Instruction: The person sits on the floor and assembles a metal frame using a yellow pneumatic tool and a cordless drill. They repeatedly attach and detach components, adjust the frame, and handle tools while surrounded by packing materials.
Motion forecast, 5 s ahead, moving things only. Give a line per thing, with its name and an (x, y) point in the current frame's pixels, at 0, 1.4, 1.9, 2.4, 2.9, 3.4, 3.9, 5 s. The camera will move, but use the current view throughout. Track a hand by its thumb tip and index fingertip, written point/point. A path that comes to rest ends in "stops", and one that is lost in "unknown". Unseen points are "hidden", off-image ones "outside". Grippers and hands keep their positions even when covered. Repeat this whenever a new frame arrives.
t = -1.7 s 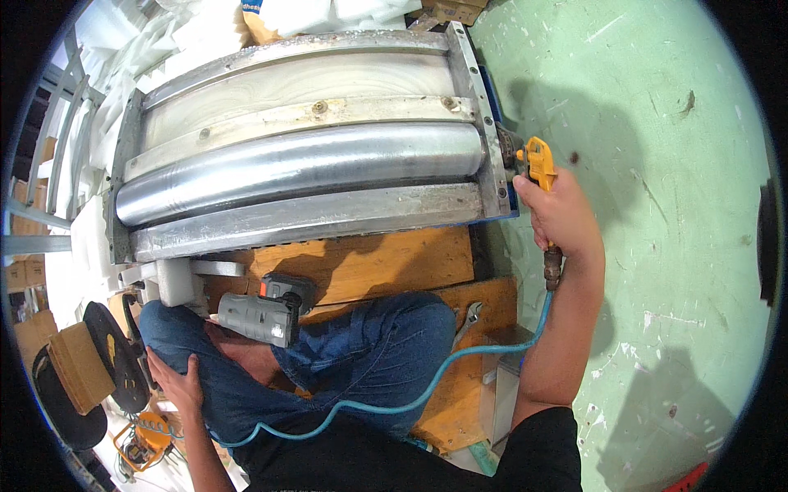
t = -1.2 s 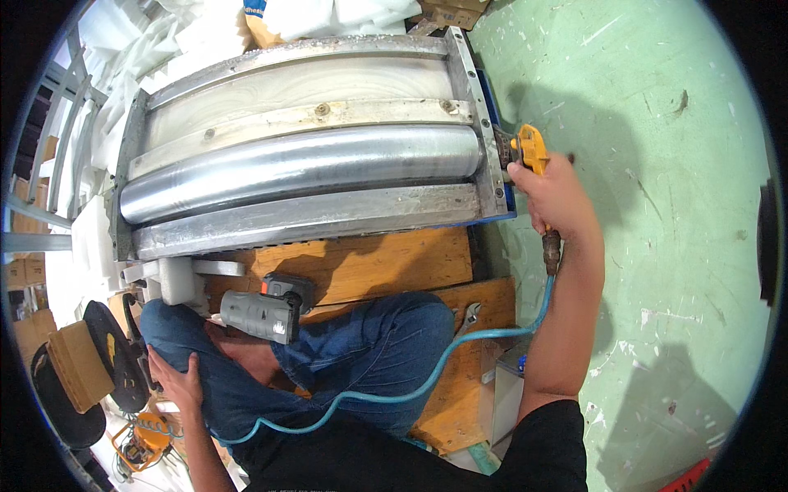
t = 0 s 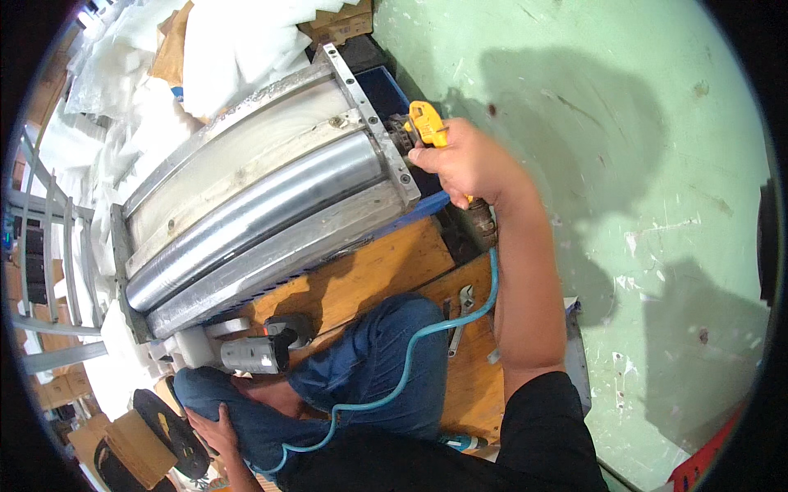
yellow air blow gun with blue hose: (430, 128) (451, 199) (484, 184) (453, 196) (426, 207) (434, 198) (430, 195) (441, 196)
left hand: (220, 407)/(183, 406) (205, 410)/(172, 410) stops
right hand: (413, 157)/(433, 174) (432, 213)/(428, 212) (465, 183)/(457, 189) (436, 209)/(442, 223) (418, 217)/(420, 225) (423, 213)/(428, 227) (417, 210)/(420, 225) (426, 211)/(428, 218)

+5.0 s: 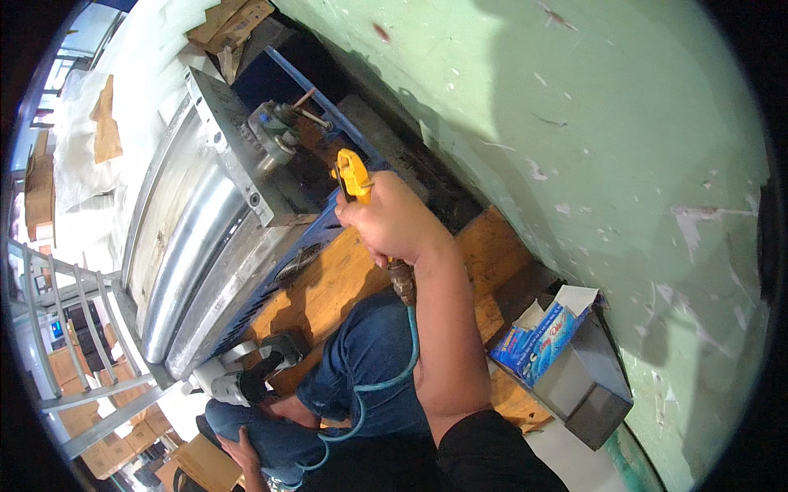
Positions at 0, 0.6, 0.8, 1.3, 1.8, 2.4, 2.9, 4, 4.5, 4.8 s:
yellow air blow gun with blue hose: (355, 180) (364, 186) (357, 190) (399, 266) (390, 321) (390, 247) (366, 193) (355, 195) (377, 183) (378, 145)
left hand: (242, 428)/(216, 433) (246, 430)/(219, 435) (246, 429)/(218, 434) (243, 437)/(221, 443) (233, 442)/(214, 444) (224, 420)/(202, 417) (226, 419)/(204, 415) (230, 414)/(207, 411) (234, 428)/(212, 427) (239, 439)/(218, 440)
right hand: (336, 209)/(345, 216) (346, 211)/(352, 219) (340, 220)/(344, 219) (372, 275)/(375, 257) (363, 336)/(369, 312) (364, 279)/(363, 250) (353, 225)/(356, 215) (346, 232)/(354, 228) (362, 215)/(370, 205) (367, 180)/(373, 171)

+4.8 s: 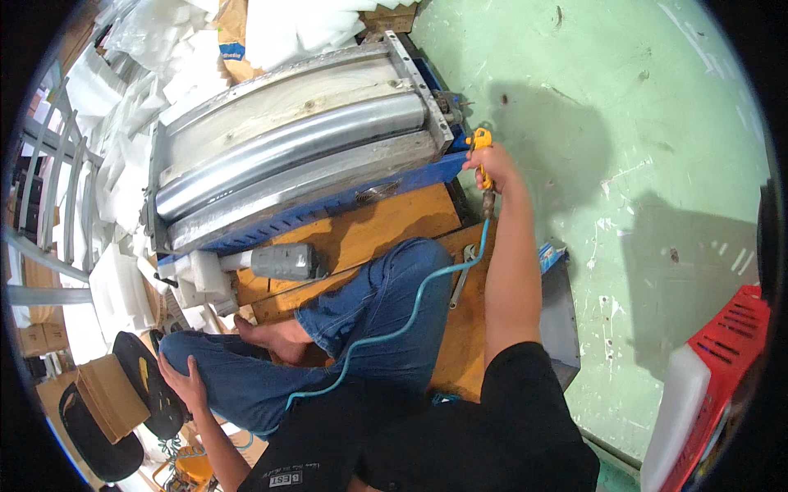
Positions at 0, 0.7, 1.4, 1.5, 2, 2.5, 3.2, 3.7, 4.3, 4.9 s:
yellow air blow gun with blue hose: (483, 146) (480, 145) (489, 141) (496, 135) (486, 132) (476, 132) (470, 135) (479, 134) (473, 137) (471, 143)
gray cordless drill-style power tool: (287, 261) (293, 256) (445, 229) (493, 212) (506, 184) (499, 176) (491, 184) (496, 182) (504, 180) (508, 173)
left hand: (187, 359)/(160, 353) (337, 256)/(308, 242) (442, 257)/(438, 240) (484, 243)/(475, 230) (499, 217)/(488, 209) (498, 208)/(484, 203) (484, 211)/(472, 207) (487, 210)/(473, 205) (490, 210)/(476, 199) (493, 199)/(473, 187)
right hand: (470, 159)/(468, 159) (462, 156)/(463, 152) (472, 155)/(482, 158) (477, 150)/(485, 151) (479, 156)/(481, 151) (465, 149)/(470, 152) (471, 151)/(468, 143) (473, 146)/(470, 139) (469, 152)/(466, 145) (462, 162)/(460, 156)

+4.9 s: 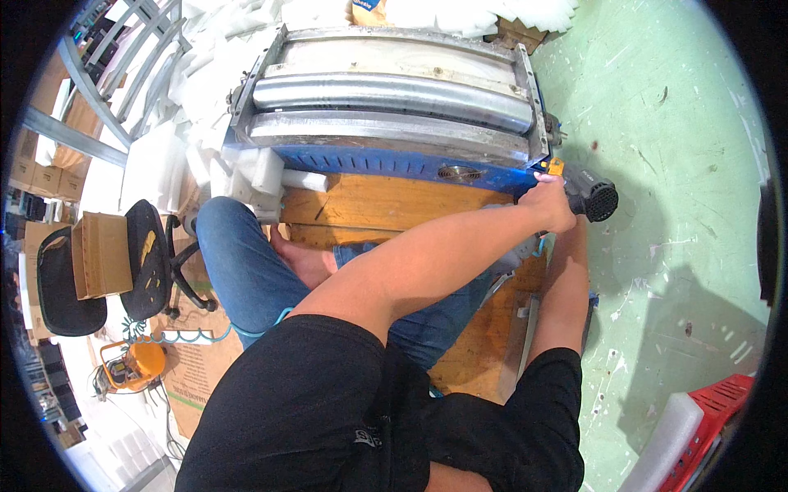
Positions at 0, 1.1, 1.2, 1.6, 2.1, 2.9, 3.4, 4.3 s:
yellow air blow gun with blue hose: (555, 169) (557, 169) (553, 168) (555, 168) (554, 168) (558, 171) (528, 248) (452, 248)
gray cordless drill-style power tool: (585, 200) (589, 197) (586, 192) (587, 193) (586, 189) (590, 195) (480, 235) (226, 241)
left hand: (562, 219)/(547, 203) (569, 218)/(557, 191) (566, 216)/(556, 193) (567, 213)/(555, 202) (565, 215)/(556, 208) (568, 217)/(557, 209) (466, 281)/(471, 266) (229, 285)/(240, 267)
right hand: (542, 181)/(542, 176) (537, 183)/(537, 178) (536, 181)/(536, 177) (537, 178)/(537, 174) (538, 175)/(538, 172) (537, 175)/(538, 173) (521, 231)/(519, 231) (434, 240)/(441, 243)

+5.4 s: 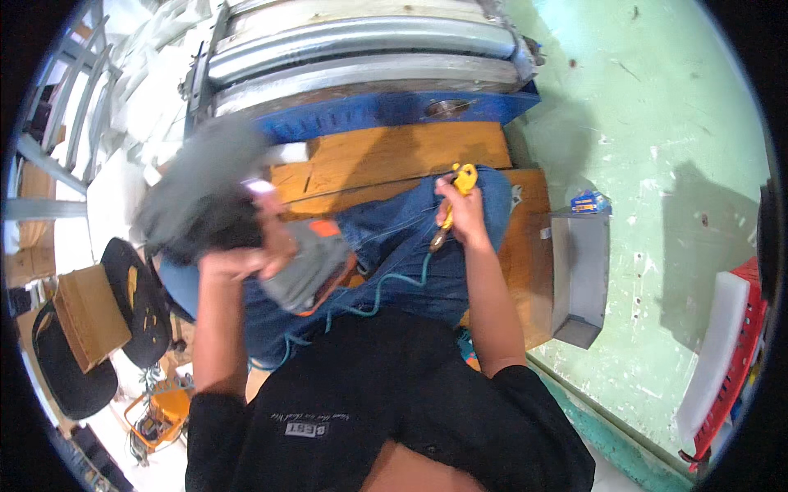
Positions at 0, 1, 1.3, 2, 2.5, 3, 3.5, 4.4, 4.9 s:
yellow air blow gun with blue hose: (462, 186) (437, 183) (429, 185) (356, 222) (358, 213) (378, 205) (366, 210) (380, 204) (385, 202)
gray cordless drill-style power tool: (224, 209) (147, 240) (131, 240) (230, 183) (302, 175) (348, 171) (336, 181) (338, 163) (339, 162)
left hand: (253, 270)/(278, 205) (171, 252)/(160, 207) (140, 233)/(136, 211) (262, 207)/(263, 213) (328, 189)/(318, 178) (359, 189)/(362, 158) (351, 193)/(352, 168) (363, 192)/(360, 162) (362, 191)/(358, 157)
right hand: (436, 182)/(439, 182) (418, 186)/(429, 180) (415, 188)/(425, 183) (354, 224)/(360, 215) (351, 227)/(356, 222) (373, 224)/(363, 212) (361, 231)/(357, 224) (379, 227)/(373, 226) (385, 226)/(375, 221)

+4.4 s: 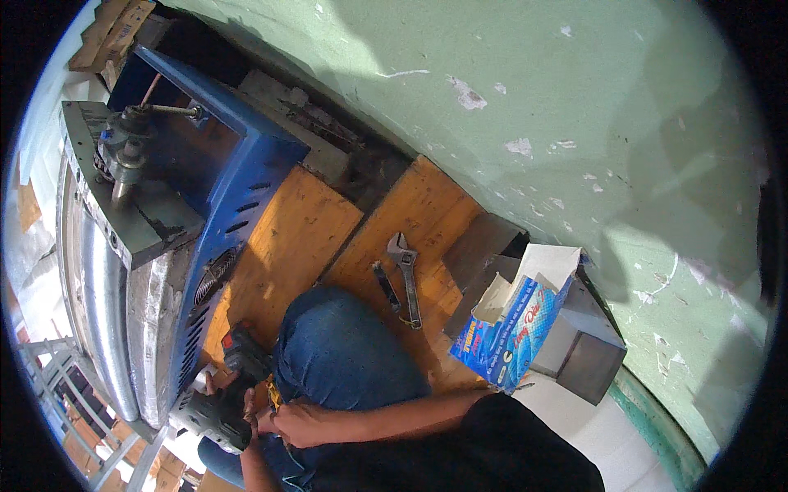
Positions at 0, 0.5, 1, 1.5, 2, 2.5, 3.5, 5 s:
yellow air blow gun with blue hose: (275, 400) (275, 399) (273, 401) (273, 422) (267, 428) (272, 455) outside outside
gray cordless drill-style power tool: (220, 411) (220, 410) (216, 408) (231, 402) (254, 365) (246, 336) (235, 302) (241, 321)
left hand: (257, 394)/(232, 375) (256, 395)/(227, 375) (257, 391)/(224, 370) (264, 384)/(219, 366) (292, 422)/(276, 411) (309, 440)/(289, 420) outside (234, 482)/(230, 475)
right hand: (286, 434)/(283, 430) (287, 434)/(279, 432) (281, 436)/(285, 430) (282, 424)/(287, 413) (283, 395)/(264, 359) (253, 356)/(240, 338) (246, 325)/(247, 304) (249, 344)/(246, 325)

